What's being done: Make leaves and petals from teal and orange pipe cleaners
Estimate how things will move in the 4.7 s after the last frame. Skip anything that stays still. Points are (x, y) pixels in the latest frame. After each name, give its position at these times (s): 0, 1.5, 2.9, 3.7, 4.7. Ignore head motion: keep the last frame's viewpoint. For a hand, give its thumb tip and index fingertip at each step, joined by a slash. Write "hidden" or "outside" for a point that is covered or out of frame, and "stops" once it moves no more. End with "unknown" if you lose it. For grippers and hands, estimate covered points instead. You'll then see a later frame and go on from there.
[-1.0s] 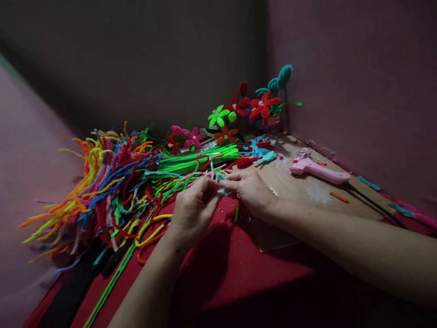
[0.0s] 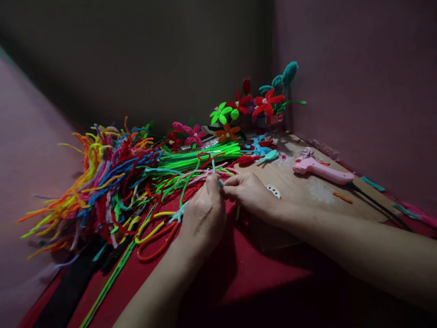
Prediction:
light teal pipe cleaner petal: (221, 184) (224, 181) (227, 175) (224, 176) (221, 173)
left hand: (220, 193)/(220, 179) (225, 188)/(222, 184) (226, 179)/(224, 188) (224, 180)/(223, 188) (222, 179)/(225, 189)
right hand: (224, 191)/(229, 201) (222, 183)/(224, 186) (224, 170)/(227, 176) (225, 169)/(229, 171) unknown

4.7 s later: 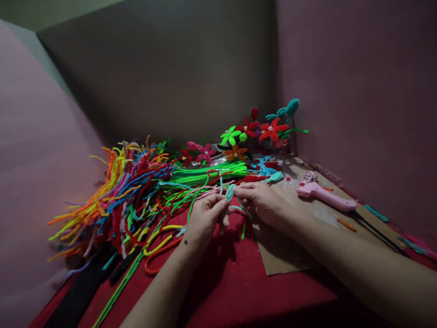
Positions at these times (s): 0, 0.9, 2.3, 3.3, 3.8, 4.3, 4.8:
light teal pipe cleaner petal: (230, 192) (231, 193) (234, 192) (234, 194) (236, 200) (229, 192) (222, 199)
left hand: (231, 198)/(233, 208) (234, 204)/(231, 209) (235, 201)/(232, 201) (238, 204)/(233, 209) (240, 206)/(236, 212) (235, 202)/(232, 209) (225, 195)/(223, 204)

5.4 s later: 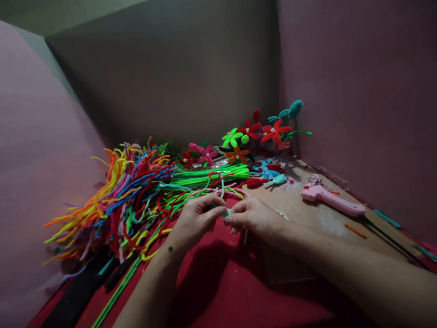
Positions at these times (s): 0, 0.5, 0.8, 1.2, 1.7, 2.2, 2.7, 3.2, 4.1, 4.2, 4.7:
light teal pipe cleaner petal: (227, 213) (225, 221) (226, 213) (224, 209) (225, 211) (223, 205) (224, 211) (225, 211) (236, 208) (237, 208) (238, 199)
left hand: (227, 207)/(227, 210) (226, 221)/(225, 226) (225, 202)/(220, 214) (224, 198)/(218, 209) (226, 200)/(222, 209) (230, 203)/(224, 214) (226, 199)/(219, 211) (228, 199)/(223, 212) (239, 215)/(237, 227) (239, 215)/(237, 227) (238, 212)/(234, 216)
right hand: (224, 221)/(232, 230) (224, 231)/(231, 240) (226, 220)/(232, 228) (225, 218)/(232, 225) (225, 219)/(229, 227) (228, 218)/(229, 225) (225, 221)/(231, 230) (223, 216)/(229, 225) (235, 193)/(240, 202) (235, 192)/(242, 202) (232, 198)/(237, 204)

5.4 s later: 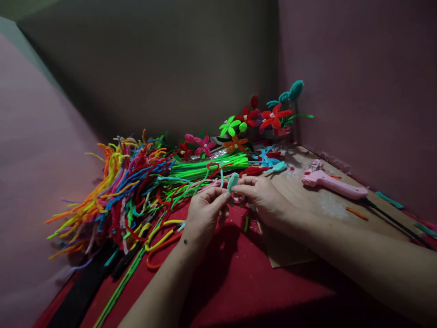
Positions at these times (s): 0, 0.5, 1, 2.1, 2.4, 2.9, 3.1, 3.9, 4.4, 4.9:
light teal pipe cleaner petal: (233, 183) (234, 186) (237, 189) (230, 186) (232, 189) (232, 188) (231, 190) (228, 185) (225, 195) (226, 200)
left hand: (233, 193)/(233, 198) (228, 196)/(232, 196) (228, 201)/(233, 201) (233, 193)/(227, 202) (235, 196)/(229, 205) (232, 195)/(227, 205) (232, 195)/(227, 204) (225, 188)/(224, 184) (230, 192)/(226, 193) (230, 193)/(226, 199)
right hand: (232, 189)/(238, 194) (232, 196)/(232, 195) (232, 199)/(231, 199) (234, 180)/(234, 186) (233, 182)/(235, 188) (231, 191)/(226, 185) (232, 182)/(229, 181) (223, 193)/(232, 204) (224, 205)/(234, 213) (226, 211)/(236, 216)

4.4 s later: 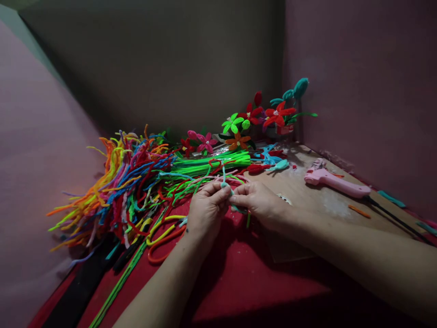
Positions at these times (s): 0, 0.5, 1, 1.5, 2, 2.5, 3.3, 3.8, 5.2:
light teal pipe cleaner petal: (228, 190) (229, 196) (238, 176) (240, 177) (239, 176) (229, 188) (228, 193) (241, 173) (227, 180)
left hand: (233, 187)/(229, 189) (233, 188)/(228, 195) (242, 191)/(241, 195) (246, 197)/(241, 199) (244, 196)/(241, 200) (233, 189)/(231, 193) (223, 180)/(223, 185) (249, 200)/(241, 203) (233, 190)/(229, 194)
right hand: (227, 200)/(237, 208) (229, 206)/(239, 211) (232, 184)/(233, 185) (233, 185)/(237, 189) (235, 183)/(237, 189) (231, 202)/(238, 208) (230, 205)/(240, 209) (233, 183)/(238, 186) (228, 203)/(226, 202)

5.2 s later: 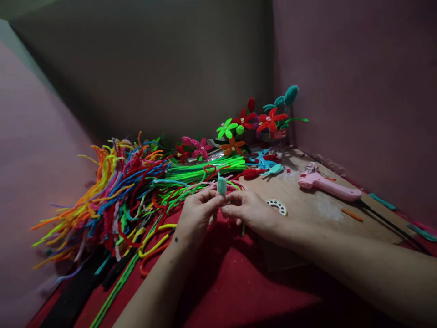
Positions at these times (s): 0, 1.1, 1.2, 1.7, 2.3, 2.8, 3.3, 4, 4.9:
light teal pipe cleaner petal: (222, 187) (270, 170) stops
long light teal pipe cleaner: (218, 174) (218, 174) (218, 174) (218, 174) (216, 192) (231, 186) (246, 193) (244, 175) (243, 181)
left hand: (228, 197)/(224, 201) (264, 170)/(263, 174) (255, 166)/(254, 170) (205, 192)/(204, 196) (207, 197)/(210, 202) (219, 200)/(222, 205) (238, 209)/(235, 221) (228, 198)/(229, 202) (225, 202)/(226, 202)
right hand: (223, 210)/(221, 209) (211, 262)/(218, 257) (210, 263)/(219, 258) outside (219, 230)/(208, 237) (240, 163)/(242, 164) (258, 146)/(258, 149) (232, 182)/(231, 187) (227, 195)/(230, 200)

